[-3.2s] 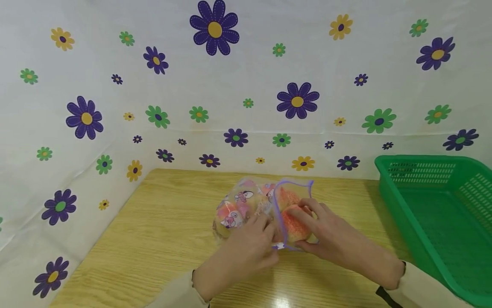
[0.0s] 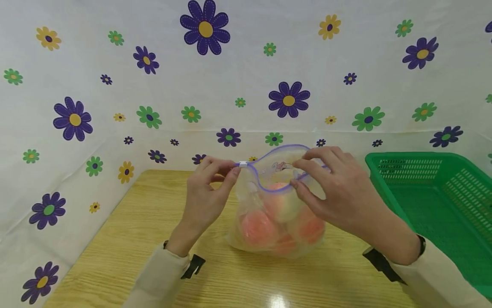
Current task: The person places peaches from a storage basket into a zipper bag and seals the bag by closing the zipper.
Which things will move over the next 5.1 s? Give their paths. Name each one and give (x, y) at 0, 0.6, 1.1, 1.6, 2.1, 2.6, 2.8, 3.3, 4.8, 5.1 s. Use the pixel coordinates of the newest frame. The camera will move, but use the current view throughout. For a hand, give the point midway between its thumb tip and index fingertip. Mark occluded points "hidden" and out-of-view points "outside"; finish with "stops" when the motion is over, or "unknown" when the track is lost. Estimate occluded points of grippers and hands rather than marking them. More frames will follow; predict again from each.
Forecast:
left hand: (232, 170) (244, 183) (242, 184) (239, 182) (235, 183) (235, 182) (236, 183) (230, 181) (228, 179) (229, 175)
right hand: (283, 176) (254, 177) (252, 180) (249, 182) (251, 183) (250, 182) (250, 183) (252, 181) (256, 182) (259, 180)

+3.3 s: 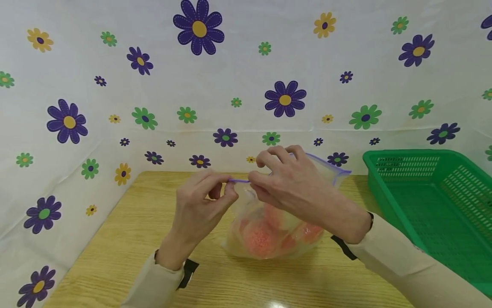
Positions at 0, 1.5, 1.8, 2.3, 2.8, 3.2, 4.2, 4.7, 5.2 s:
left hand: (226, 182) (224, 181) (225, 176) (222, 173) (234, 178) (231, 179) (227, 180) stops
right hand: (248, 181) (252, 183) (255, 181) (261, 181) (260, 180) (260, 183) (262, 183) (264, 183) (266, 182)

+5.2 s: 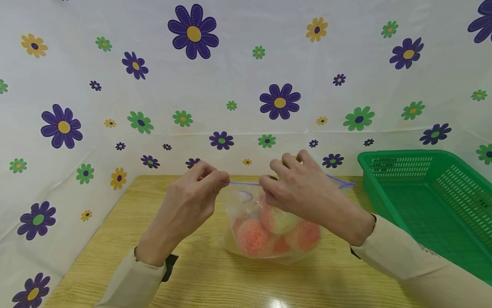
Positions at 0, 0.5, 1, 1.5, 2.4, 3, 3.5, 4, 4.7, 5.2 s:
right hand: (262, 184) (266, 184) (267, 185) (271, 185) (281, 188) (285, 188) (287, 188) (293, 187) stops

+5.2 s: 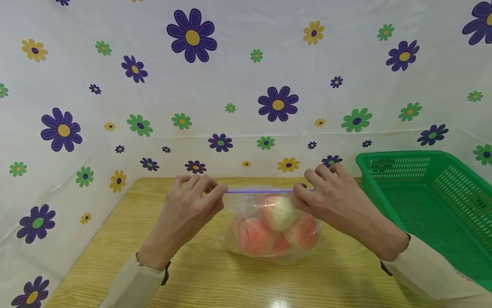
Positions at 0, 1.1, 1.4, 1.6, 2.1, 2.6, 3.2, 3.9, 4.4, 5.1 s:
right hand: (294, 192) (299, 194) (300, 192) (300, 192) (300, 193) (301, 194) (305, 194) (309, 193) (310, 193) (317, 194)

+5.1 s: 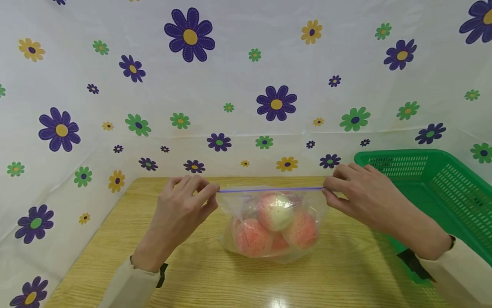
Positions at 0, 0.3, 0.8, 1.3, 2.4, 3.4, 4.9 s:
clear zipper bag with purple seal: (272, 222) (272, 222) (272, 221) (272, 221) (272, 204) (268, 208) (267, 204)
pink and pale yellow peach: (275, 211) (275, 211) (275, 211) (275, 211) (279, 182) (286, 181) (283, 178)
left hand: (209, 191) (208, 191) (208, 191) (208, 190) (225, 168) (243, 200) (265, 195)
right hand: (315, 192) (316, 192) (318, 191) (321, 191) (314, 198) (307, 211) (307, 217)

